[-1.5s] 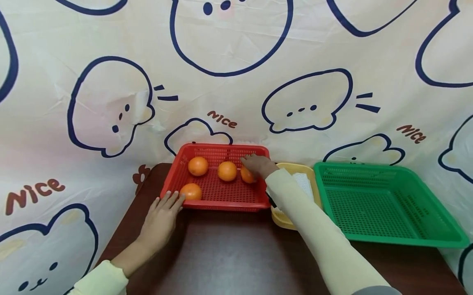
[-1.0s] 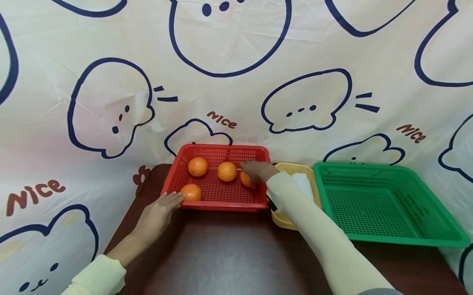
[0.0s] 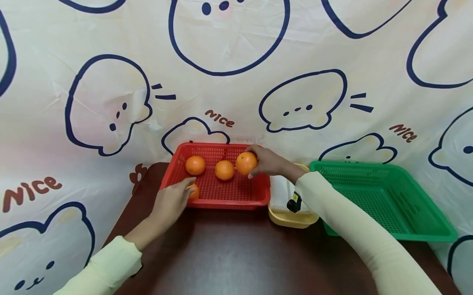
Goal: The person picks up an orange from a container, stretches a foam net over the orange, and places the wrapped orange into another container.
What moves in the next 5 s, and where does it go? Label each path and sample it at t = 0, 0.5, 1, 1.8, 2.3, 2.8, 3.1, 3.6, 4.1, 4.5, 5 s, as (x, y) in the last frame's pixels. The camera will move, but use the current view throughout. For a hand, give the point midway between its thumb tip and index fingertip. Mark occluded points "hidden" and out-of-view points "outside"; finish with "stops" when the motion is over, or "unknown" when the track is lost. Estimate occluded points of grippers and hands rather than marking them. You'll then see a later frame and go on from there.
orange: (246, 164) (244, 163) (253, 167) (270, 190) (275, 214) (277, 229) (278, 234) (276, 239) stops
left hand: (193, 185) (232, 166) (247, 165) (265, 191) (270, 215) (272, 230) (272, 235) (270, 240) stops
right hand: (241, 165) (240, 165) (247, 168) (265, 191) (270, 214) (273, 229) (273, 234) (272, 240) (273, 240) (272, 241) (279, 191)

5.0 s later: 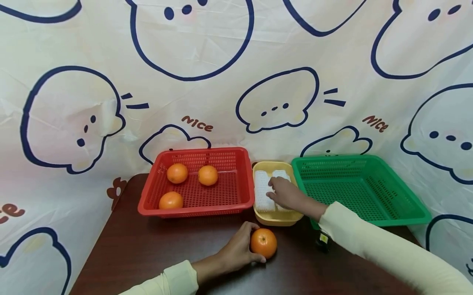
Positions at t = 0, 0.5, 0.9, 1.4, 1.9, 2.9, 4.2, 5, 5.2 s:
white foam net: (263, 190) (263, 190) (262, 188) (264, 183) (265, 183) (263, 213) (261, 212) (260, 201) (258, 204)
left hand: (259, 245) (259, 244) (259, 244) (257, 244) (258, 241) (253, 210) (253, 206) (255, 212) (256, 219)
right hand: (262, 192) (261, 184) (259, 184) (261, 174) (262, 177) (261, 211) (260, 219) (259, 208) (264, 198)

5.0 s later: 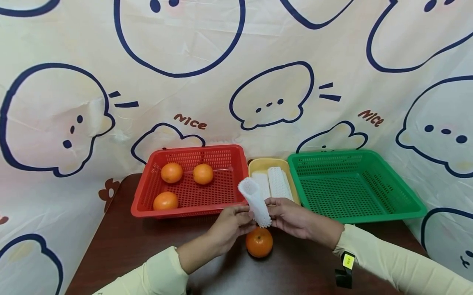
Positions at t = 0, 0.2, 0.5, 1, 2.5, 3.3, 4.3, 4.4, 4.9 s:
orange: (259, 242) (259, 242) (259, 242) (259, 242) (261, 241) (261, 238) (263, 236) (263, 236) (255, 227)
white foam net: (255, 202) (253, 205) (261, 206) (265, 217) (262, 243) (262, 241) (263, 237) (263, 237) (255, 228)
left hand: (251, 211) (252, 218) (242, 201) (246, 213) (241, 229) (241, 229) (244, 223) (244, 223) (239, 216)
right hand: (255, 207) (260, 197) (261, 198) (271, 190) (260, 229) (263, 226) (265, 226) (265, 226) (269, 228)

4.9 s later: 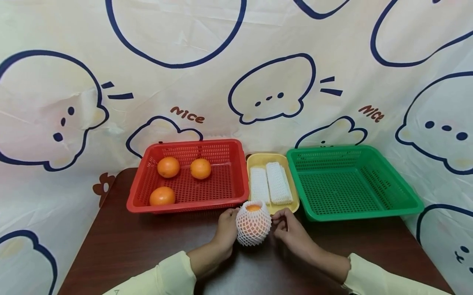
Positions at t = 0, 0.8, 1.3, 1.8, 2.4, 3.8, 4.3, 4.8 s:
orange: (253, 223) (259, 212) (262, 207) (273, 201) (310, 166) (309, 172) stops
white foam net: (253, 224) (259, 214) (262, 209) (273, 202) (308, 166) (307, 173) stops
left hand: (238, 212) (234, 204) (251, 203) (256, 199) (318, 215) (320, 218) (319, 218) (299, 209)
right hand: (267, 224) (254, 209) (258, 204) (270, 198) (305, 165) (304, 172) (303, 172) (297, 167)

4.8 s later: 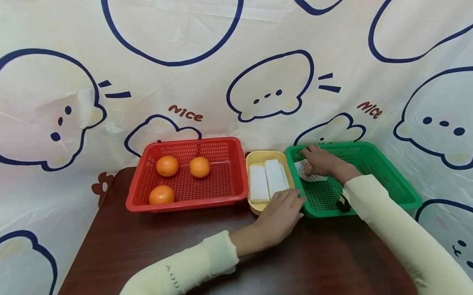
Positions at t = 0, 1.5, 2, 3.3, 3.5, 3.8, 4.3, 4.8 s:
orange: (200, 167) (199, 172) (199, 174) (233, 176) (240, 187) (249, 212) (255, 238) (256, 243)
left hand: (298, 206) (167, 204) (167, 203) (228, 177) (235, 189) (245, 214) (252, 239) (253, 244)
right hand: (296, 165) (191, 171) (192, 176) (227, 177) (237, 188) (247, 213) (253, 239) (254, 226)

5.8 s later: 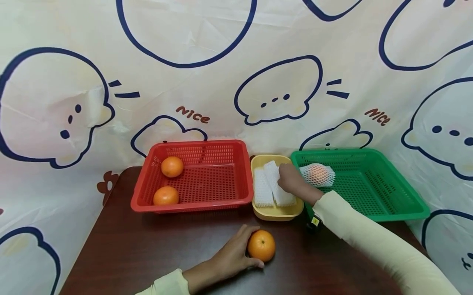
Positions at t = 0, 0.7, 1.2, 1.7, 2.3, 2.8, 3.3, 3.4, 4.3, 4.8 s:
white foam net: (277, 183) (265, 176) hidden (259, 188) (255, 186) (252, 180) (248, 182) (248, 184) (248, 182) (248, 178)
left hand: (258, 245) (247, 193) (246, 187) (240, 180) (240, 179) (238, 177) (237, 177) (239, 178) (237, 179) (245, 187)
right hand: (276, 177) (260, 179) (254, 191) (251, 187) (251, 187) (250, 188) (250, 182) stops

